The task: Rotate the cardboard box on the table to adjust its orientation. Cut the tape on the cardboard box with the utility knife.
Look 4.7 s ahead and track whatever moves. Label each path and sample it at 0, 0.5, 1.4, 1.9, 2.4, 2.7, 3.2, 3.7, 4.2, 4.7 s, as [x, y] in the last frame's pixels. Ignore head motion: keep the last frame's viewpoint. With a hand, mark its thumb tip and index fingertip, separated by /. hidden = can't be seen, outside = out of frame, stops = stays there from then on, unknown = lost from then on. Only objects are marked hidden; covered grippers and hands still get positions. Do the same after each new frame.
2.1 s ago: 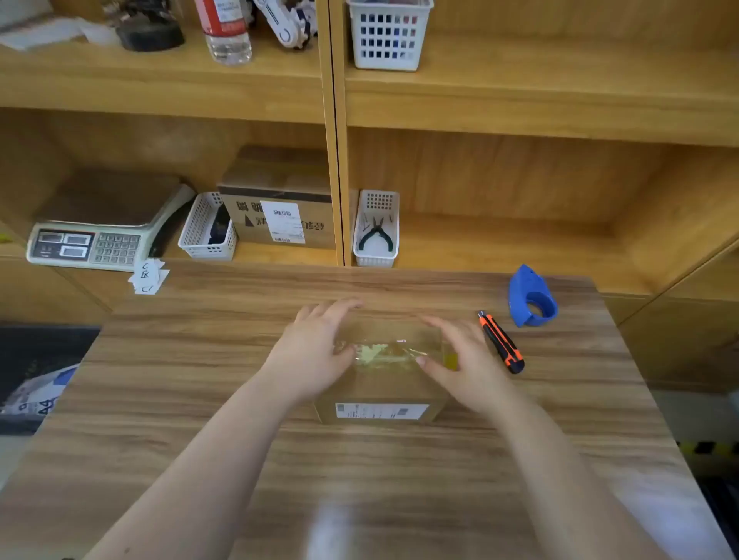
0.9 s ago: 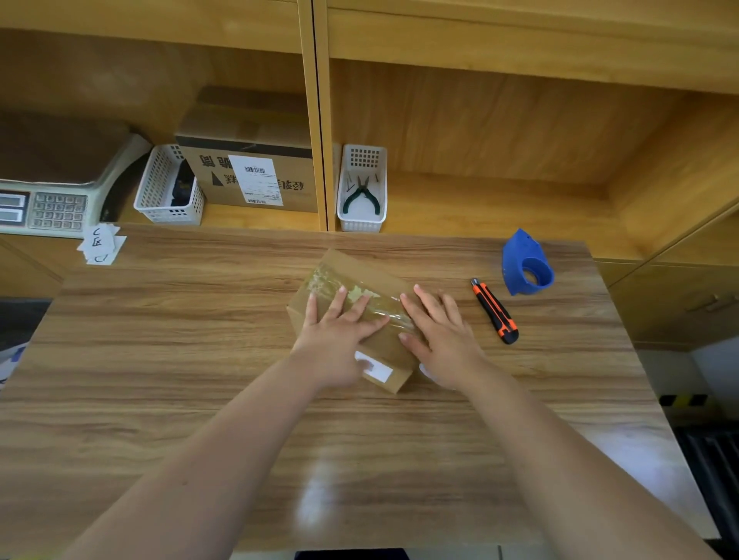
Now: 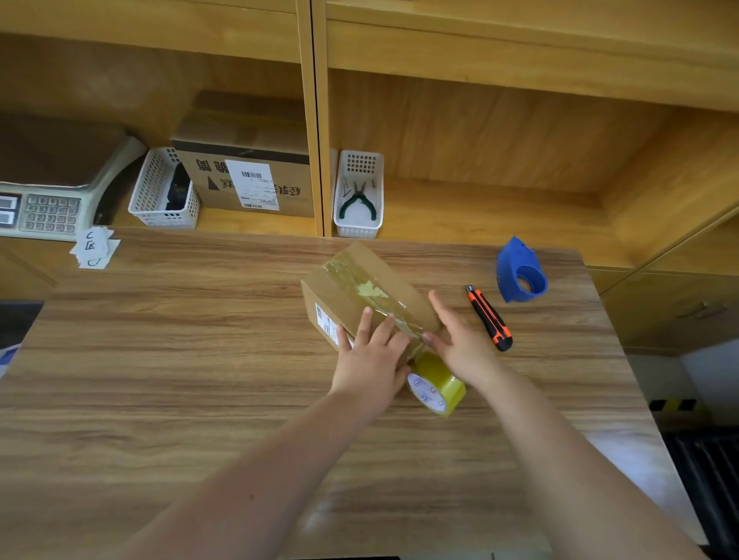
small taped cardboard box: [369, 306] [386, 288] [380, 305] stops
yellowish roll of packing tape: [435, 384] [392, 387] [406, 383] [406, 383] [406, 383] [406, 383] [402, 385] [407, 415] [409, 428] [415, 437]
orange and black utility knife: [490, 319] [490, 319] [490, 319] [490, 319] [485, 312] [481, 324] [475, 320] [516, 336] [510, 360] [516, 373]
left hand: [406, 364]/[405, 334] [342, 348]/[390, 317] [433, 336]/[411, 318] [433, 347]/[422, 323] [390, 360]/[376, 316] [399, 365]/[340, 343] [398, 394]/[393, 395] [401, 403]/[394, 399] [404, 414]/[400, 410] [407, 425]/[408, 418]
right hand: [422, 333]/[429, 294] [408, 342]/[400, 303] [463, 333]/[467, 314] [491, 341]/[503, 327] [485, 334]/[503, 327] [471, 339]/[488, 340] [479, 329]/[465, 325] [514, 349]/[501, 347] [508, 362]/[495, 361] [512, 358]/[509, 383]

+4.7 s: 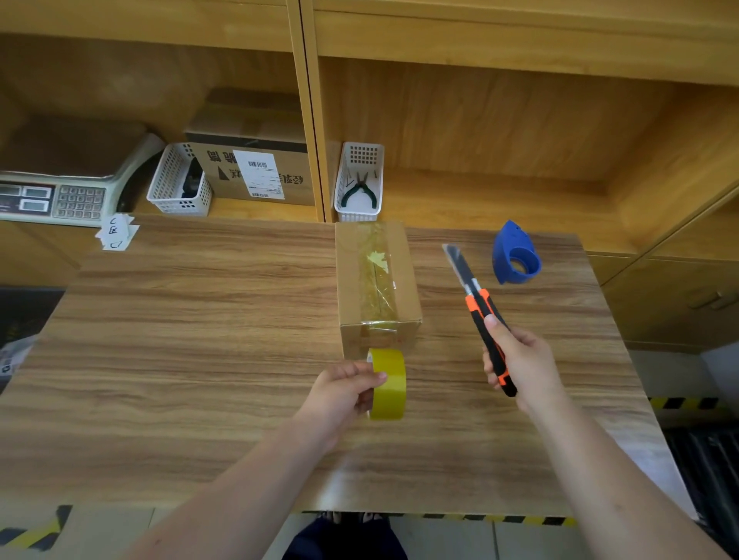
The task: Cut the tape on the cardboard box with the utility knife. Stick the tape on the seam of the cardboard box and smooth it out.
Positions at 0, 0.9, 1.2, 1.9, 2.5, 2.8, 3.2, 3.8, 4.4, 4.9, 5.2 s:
yellowish roll of packing tape: [387, 384] [388, 386] [388, 386] [385, 385] [383, 398] [367, 410] [360, 408] [335, 402] stops
orange and black utility knife: [488, 333] [437, 337] [442, 334] [436, 337] [431, 359] [437, 379] [433, 395] [423, 407] [425, 413] stops
left hand: [385, 381]/[387, 375] [386, 382]/[383, 379] [385, 380]/[383, 379] [381, 380]/[379, 379] [386, 396]/[383, 392] [374, 411]/[364, 404] [365, 424]/[366, 409] [332, 429]/[346, 410] [358, 351]/[323, 293] [386, 338]/[376, 290] [377, 336]/[377, 288]
right hand: [484, 318]/[483, 343] [446, 343]/[442, 335] [452, 337]/[448, 329] [446, 340]/[447, 335] [442, 359]/[442, 351] [441, 389]/[444, 376] [437, 402]/[443, 396] [428, 413]/[436, 409] [396, 378]/[435, 308] [385, 335]/[388, 292] [389, 342]/[390, 298]

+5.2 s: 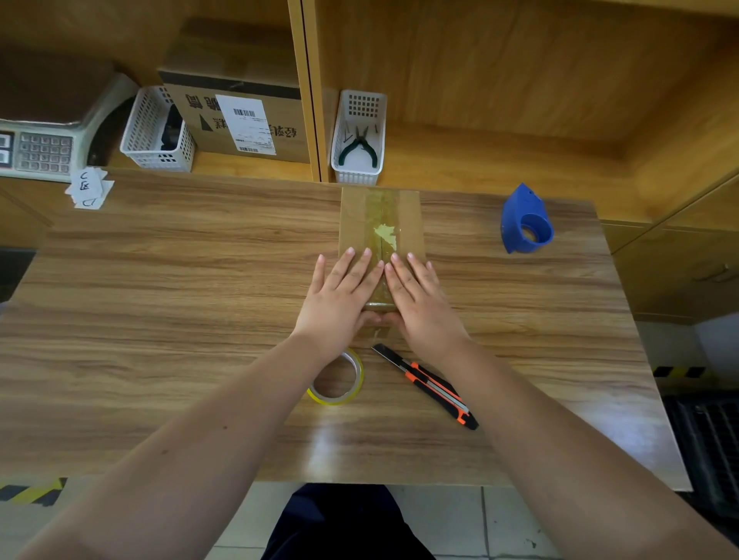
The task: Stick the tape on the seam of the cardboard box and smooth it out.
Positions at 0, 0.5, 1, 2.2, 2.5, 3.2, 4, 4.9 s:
yellowish roll of packing tape: [335, 376] [335, 376] [335, 376] [332, 376] [334, 376] [374, 388] [381, 389] [392, 366]
left hand: [379, 310]/[379, 257] [379, 310]/[369, 252] [372, 307]/[376, 255] [348, 417]/[355, 350] [349, 404]/[364, 352] [383, 409]/[380, 348] [398, 367]/[381, 360] [405, 299]/[415, 305]
right hand: [390, 315]/[393, 267] [386, 313]/[390, 262] [396, 310]/[390, 261] [351, 414]/[364, 361] [348, 404]/[356, 358] [390, 360]/[386, 359] [406, 294]/[397, 304] [403, 287]/[388, 242]

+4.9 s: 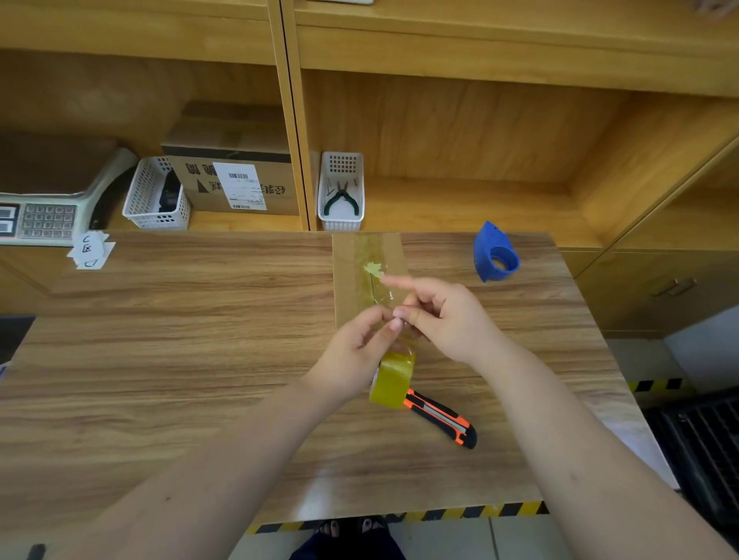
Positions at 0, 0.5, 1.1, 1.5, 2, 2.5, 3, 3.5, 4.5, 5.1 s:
yellowish roll of packing tape: [393, 379] [400, 381] [391, 382] [393, 376] [396, 376] [404, 371] [406, 368] [407, 357] [417, 346] [399, 339]
left hand: [398, 322]/[407, 327] [391, 298]/[400, 321] [389, 306]/[396, 328] [395, 305]/[401, 327] [416, 330]/[396, 313] [416, 325]/[404, 287] [401, 312]/[396, 314] [416, 364]/[390, 309] [432, 387]/[404, 278] [409, 393]/[398, 288]
right hand: [396, 311]/[380, 274] [417, 316]/[416, 307] [407, 315]/[404, 297] [412, 314]/[409, 297] [412, 312]/[412, 303] [411, 308]/[409, 304] [410, 314]/[408, 308] [410, 302]/[408, 295] [423, 274]/[421, 274] [398, 293]/[388, 287]

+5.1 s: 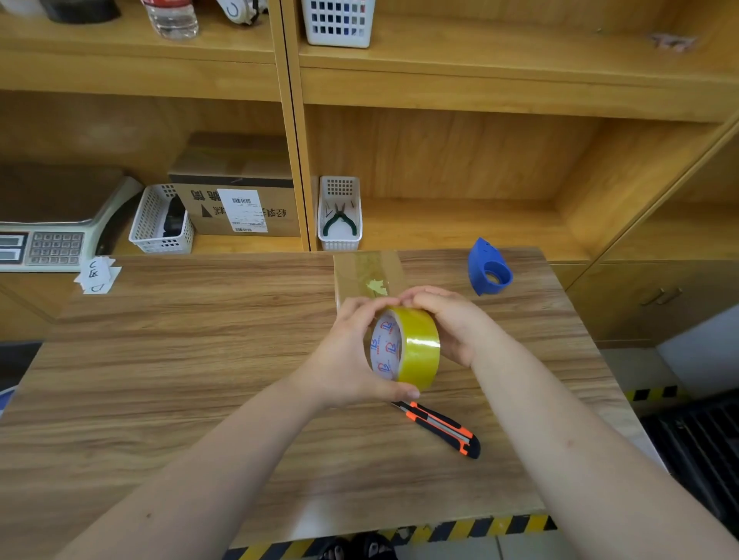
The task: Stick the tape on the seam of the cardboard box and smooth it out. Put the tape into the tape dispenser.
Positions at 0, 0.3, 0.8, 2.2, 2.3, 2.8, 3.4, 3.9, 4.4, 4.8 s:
yellowish roll of packing tape: [405, 349] [392, 340] [371, 313] [488, 242] [494, 242] [517, 243] [529, 250] [539, 258] [541, 265] [534, 273]
left hand: [416, 399]/[401, 302] [403, 386]/[388, 293] [381, 356]/[364, 231] [496, 256]/[463, 231] [505, 256]/[474, 229] [518, 261]/[505, 232] [512, 259]/[510, 240] [522, 263]/[519, 252] [533, 267]/[526, 254] [531, 266]/[527, 252]
right hand: [401, 307]/[392, 302] [399, 297]/[385, 285] [375, 365]/[379, 277] [488, 269]/[506, 224] [496, 268]/[514, 223] [515, 267]/[535, 234] [528, 265]/[552, 240] [534, 271]/[557, 250] [530, 278]/[551, 260] [527, 281]/[556, 262]

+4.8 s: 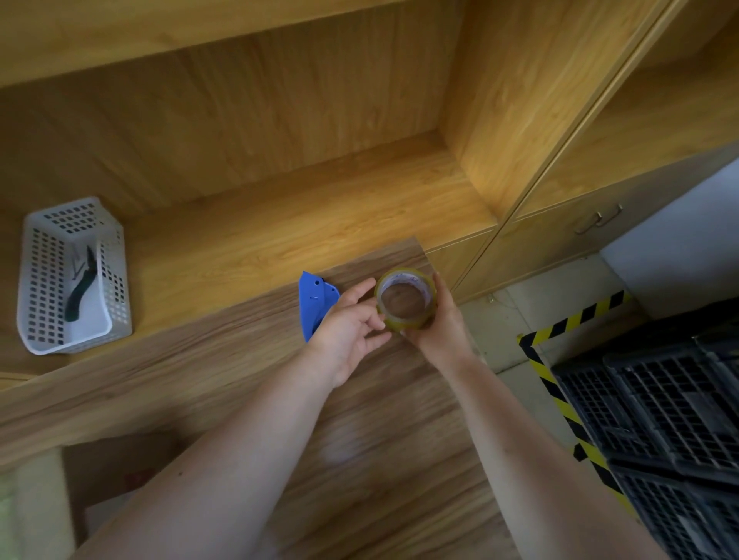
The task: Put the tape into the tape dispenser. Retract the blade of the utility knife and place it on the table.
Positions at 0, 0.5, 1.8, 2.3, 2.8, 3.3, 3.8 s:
left hand: [376, 332]/[376, 288] [349, 360]/[357, 315] outside outside outside outside outside
right hand: [392, 329]/[434, 275] [392, 351]/[401, 300] outside/[249, 550] outside outside outside outside

